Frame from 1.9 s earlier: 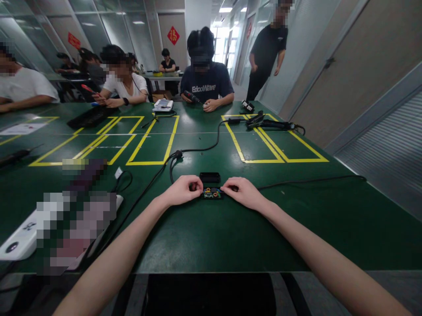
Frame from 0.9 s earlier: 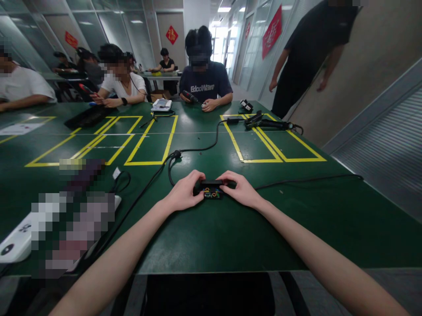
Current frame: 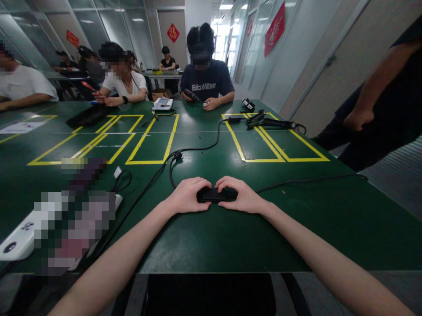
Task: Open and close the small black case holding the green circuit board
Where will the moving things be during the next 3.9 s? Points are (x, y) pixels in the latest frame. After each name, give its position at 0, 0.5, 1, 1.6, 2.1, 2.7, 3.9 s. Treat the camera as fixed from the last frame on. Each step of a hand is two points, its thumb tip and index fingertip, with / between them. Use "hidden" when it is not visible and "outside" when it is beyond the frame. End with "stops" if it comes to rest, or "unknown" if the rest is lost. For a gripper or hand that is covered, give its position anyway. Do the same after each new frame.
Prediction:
left hand: (207, 203)/(210, 192) (208, 201)/(210, 193) (209, 199)/(211, 187) (211, 195)/(214, 187) (212, 193)/(215, 179) (208, 189)/(215, 179) (212, 187)/(213, 184)
right hand: (220, 203)/(220, 196) (219, 200)/(217, 193) (217, 198)/(210, 188) (217, 196)/(211, 187) (218, 192)/(211, 184) (217, 193)/(211, 179) (219, 197)/(207, 183)

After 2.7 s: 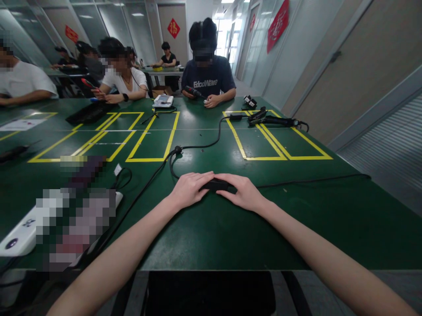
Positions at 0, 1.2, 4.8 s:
left hand: (209, 187)/(216, 177) (212, 185)/(213, 182) (214, 193)/(218, 192)

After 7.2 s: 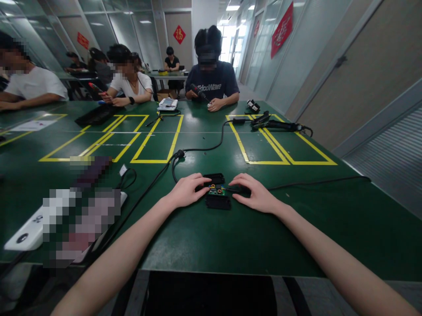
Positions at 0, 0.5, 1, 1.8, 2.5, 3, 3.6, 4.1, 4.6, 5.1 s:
left hand: (208, 189)/(212, 183) (207, 186)/(208, 184) (208, 199)/(207, 199) (204, 192)/(205, 192) (202, 191)/(202, 194) (199, 176)/(200, 180) (206, 181)/(205, 181) (206, 181)/(203, 181) (207, 178)/(204, 181) (208, 178)/(206, 180)
right hand: (233, 193)/(229, 188) (233, 187)/(229, 187) (233, 193)/(229, 195) (230, 191)/(226, 192) (230, 191)/(225, 193) (230, 181)/(227, 184) (225, 181)/(227, 180) (225, 183)/(223, 178) stops

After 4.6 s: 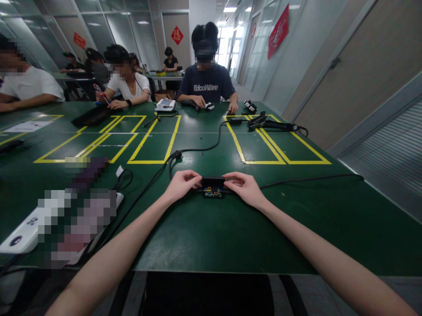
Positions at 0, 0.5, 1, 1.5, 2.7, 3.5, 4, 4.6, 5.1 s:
black case lid: (213, 183) (214, 183) (214, 184) (214, 190) (214, 189) (216, 189) stops
left hand: (204, 178)/(201, 182) (205, 178)/(203, 180) (204, 179)/(204, 181) (206, 178)/(204, 186) (212, 196)/(212, 188) (214, 195)/(217, 184) (218, 196)/(219, 180) (216, 190)/(211, 189) (214, 186)/(212, 186)
right hand: (222, 184)/(221, 179) (223, 185)/(221, 180) (223, 185)/(222, 181) (225, 181)/(221, 185) (219, 196)/(214, 188) (220, 193)/(215, 186) (224, 194)/(217, 188) (221, 192)/(217, 188) (220, 197)/(210, 185)

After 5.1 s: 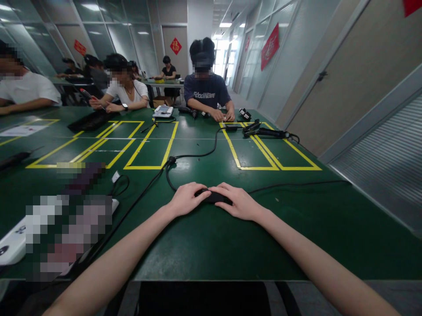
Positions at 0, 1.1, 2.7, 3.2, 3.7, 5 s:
black case lid: (215, 197) (295, 162) hidden hidden hidden hidden
black case base: (215, 202) (293, 167) (297, 176) (301, 171) hidden (262, 176)
green circuit board with black cables: hidden hidden (300, 173) (304, 167) (299, 170) (268, 173)
left hand: (210, 192)/(209, 192) (209, 199)/(211, 198) stops
right hand: (217, 203)/(207, 191) (290, 165)/(295, 162) (304, 169)/(304, 169) (294, 170)/(302, 166) (290, 171)/(293, 170) (264, 175)/(268, 173)

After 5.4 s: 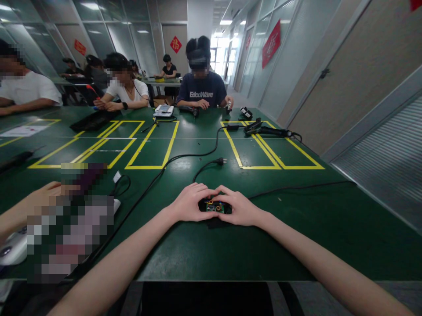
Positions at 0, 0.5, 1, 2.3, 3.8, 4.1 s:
black case base: (216, 223) (216, 223) (216, 223) (216, 223) (216, 223) (215, 204)
green circuit board with black cables: (214, 207) (217, 204) (215, 201) stops
left hand: (218, 214)/(218, 195) (215, 211)/(218, 194) (212, 202)/(213, 191) (205, 193)/(211, 187) (204, 199)/(198, 204) (203, 198)/(199, 200)
right hand: (216, 214)/(210, 206) (217, 209)/(212, 202) (216, 209)/(213, 193) (215, 198)/(213, 192) (230, 196)/(228, 201) (229, 197)/(227, 198)

